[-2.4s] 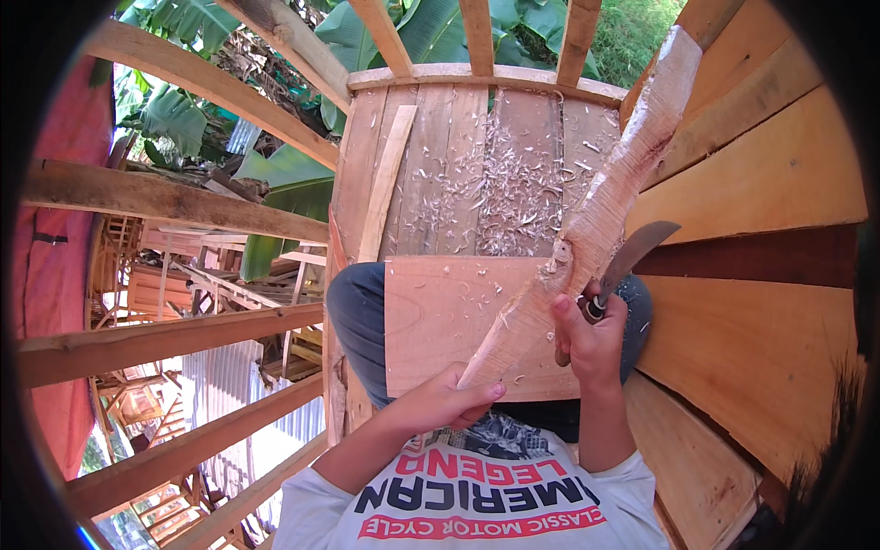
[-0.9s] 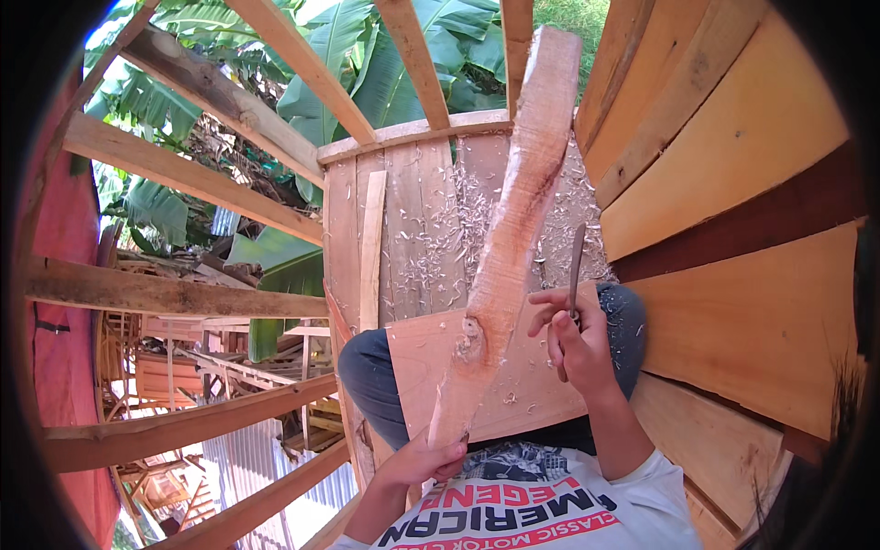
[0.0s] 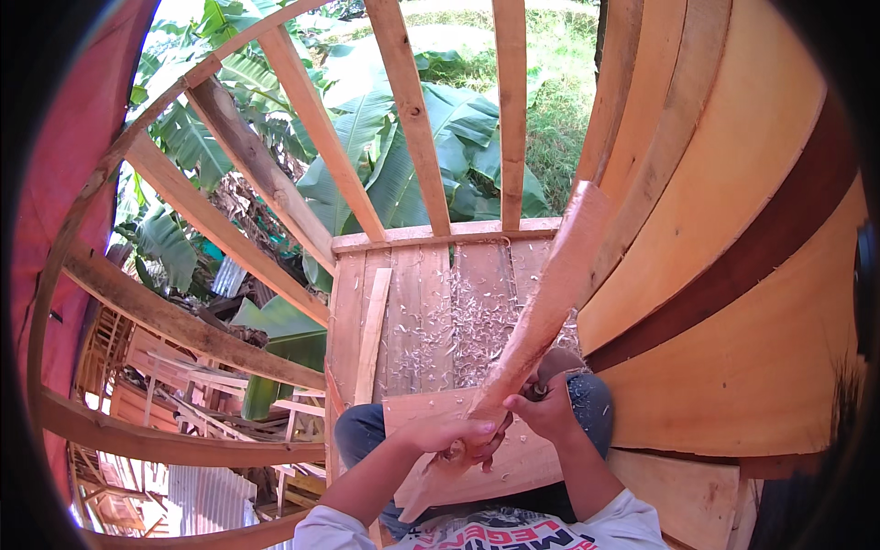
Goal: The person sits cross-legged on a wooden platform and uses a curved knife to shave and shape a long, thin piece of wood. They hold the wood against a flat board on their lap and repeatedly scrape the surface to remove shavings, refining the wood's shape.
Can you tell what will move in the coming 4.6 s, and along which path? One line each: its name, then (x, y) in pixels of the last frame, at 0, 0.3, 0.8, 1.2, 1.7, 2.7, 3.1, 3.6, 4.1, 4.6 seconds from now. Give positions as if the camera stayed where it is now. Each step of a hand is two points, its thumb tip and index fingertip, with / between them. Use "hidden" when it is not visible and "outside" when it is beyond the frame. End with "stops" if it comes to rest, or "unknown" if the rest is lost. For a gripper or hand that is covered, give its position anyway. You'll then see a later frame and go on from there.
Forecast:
long carved wooden stick: (520, 357) (458, 342) (450, 486) (443, 505) (456, 510) (466, 515) (458, 508) stops
curved knife: (553, 368) (571, 353) (509, 428) (471, 458) (516, 386) (542, 405) (494, 438) (499, 426) stops
left hand: (487, 429)/(503, 435) (449, 444)/(455, 425) outside/(426, 549) outside outside outside stops
right hand: (495, 399)/(500, 377) (558, 369)/(538, 392) (505, 435)/(531, 438) (475, 465)/(507, 463) (513, 405)/(543, 406) (532, 424)/(562, 427) (505, 434)/(538, 434) stops

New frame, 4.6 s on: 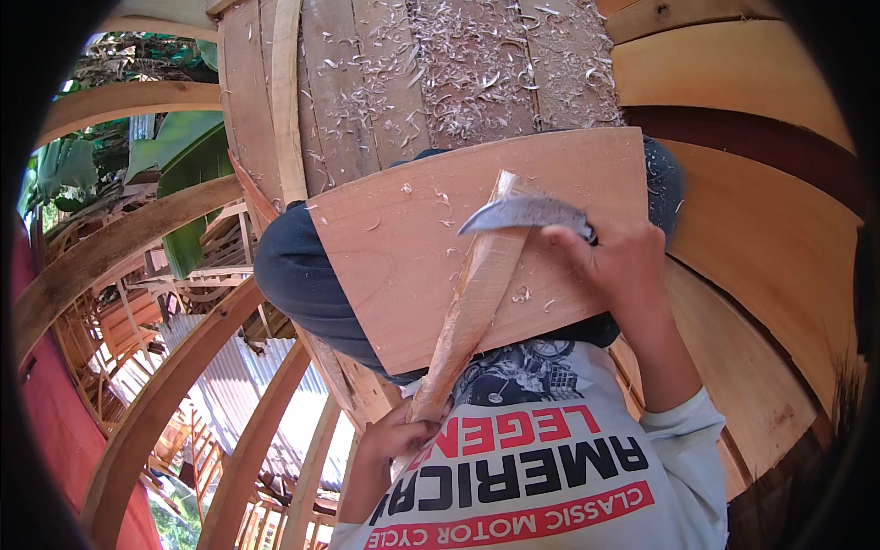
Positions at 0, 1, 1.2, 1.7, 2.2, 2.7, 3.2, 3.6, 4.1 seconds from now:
long carved wooden stick: (465, 319) (479, 317) (469, 321) (470, 322) (475, 324) (483, 326) stops
curved knife: (539, 212) (562, 182) (656, 146) (591, 208) (571, 222) (600, 209) (608, 218) (653, 147) (646, 162)
right hand: (554, 231)/(598, 233) (589, 188)/(628, 196) (638, 188)/(662, 205) (590, 234)/(624, 241) (581, 236)/(617, 246) (600, 237)/(635, 248) (604, 240)/(638, 252) (639, 185)/(661, 220) (631, 200)/(653, 222)

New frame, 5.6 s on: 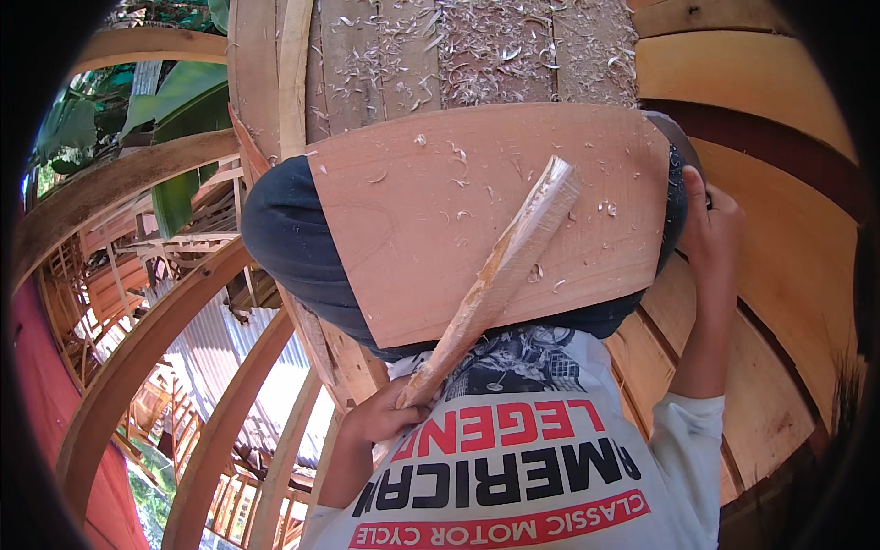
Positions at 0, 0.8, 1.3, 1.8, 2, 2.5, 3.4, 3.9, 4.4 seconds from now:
long carved wooden stick: (484, 300) (485, 299) (485, 298) (487, 295) (490, 293) (497, 280) (497, 284) (484, 279) (495, 302)
curved knife: (681, 143) (626, 169) (680, 137) (669, 146) (560, 235) (612, 177) (602, 175) (702, 150) (710, 94)
left hand: (425, 413)/(438, 390) (425, 411)/(438, 390) (427, 412)/(440, 391) (428, 414)/(441, 392) (429, 411)/(443, 387) (434, 407)/(446, 380) (436, 404)/(447, 369) (428, 412)/(441, 384) (433, 415)/(446, 387)
right hand: (665, 175)/(682, 214) (622, 206)/(651, 225) (666, 170)/(678, 200) (657, 177)/(674, 206) (571, 250)/(618, 252) (617, 197)/(655, 214) (598, 197)/(641, 204) (685, 179)/(689, 214) (706, 129)/(710, 171)

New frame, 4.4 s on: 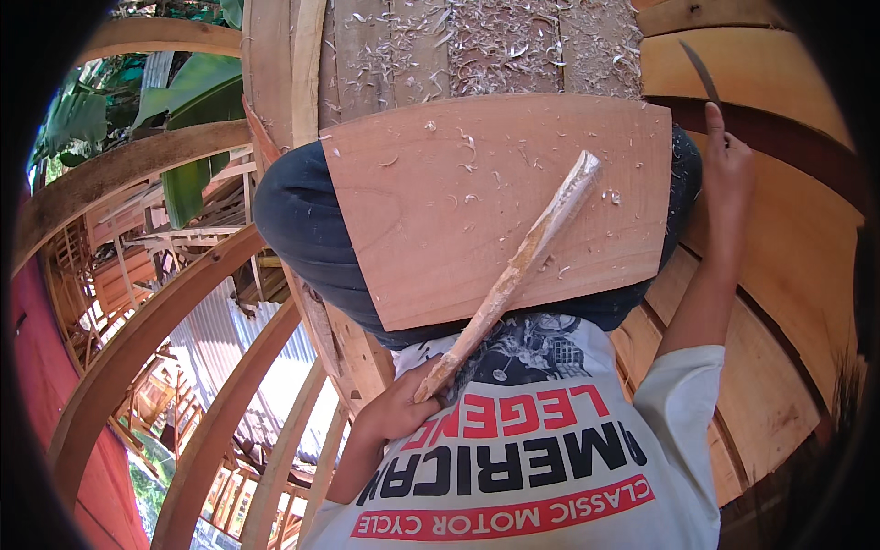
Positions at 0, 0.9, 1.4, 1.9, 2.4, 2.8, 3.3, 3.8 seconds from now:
long carved wooden stick: (500, 291) (491, 282) (495, 278) (502, 274) (502, 275) (508, 278) (521, 284) (507, 275)
curved knife: (707, 85) (564, 198) (551, 215) (560, 203) (557, 205) (641, 139) (652, 111) (618, 147)
right hand: (704, 118)/(710, 161) (571, 216)/(614, 219) (568, 223)/(616, 226) (577, 211)/(620, 219) (580, 211)/(623, 221) (635, 172)/(663, 200) (658, 138)/(684, 181) (624, 162)/(655, 189)

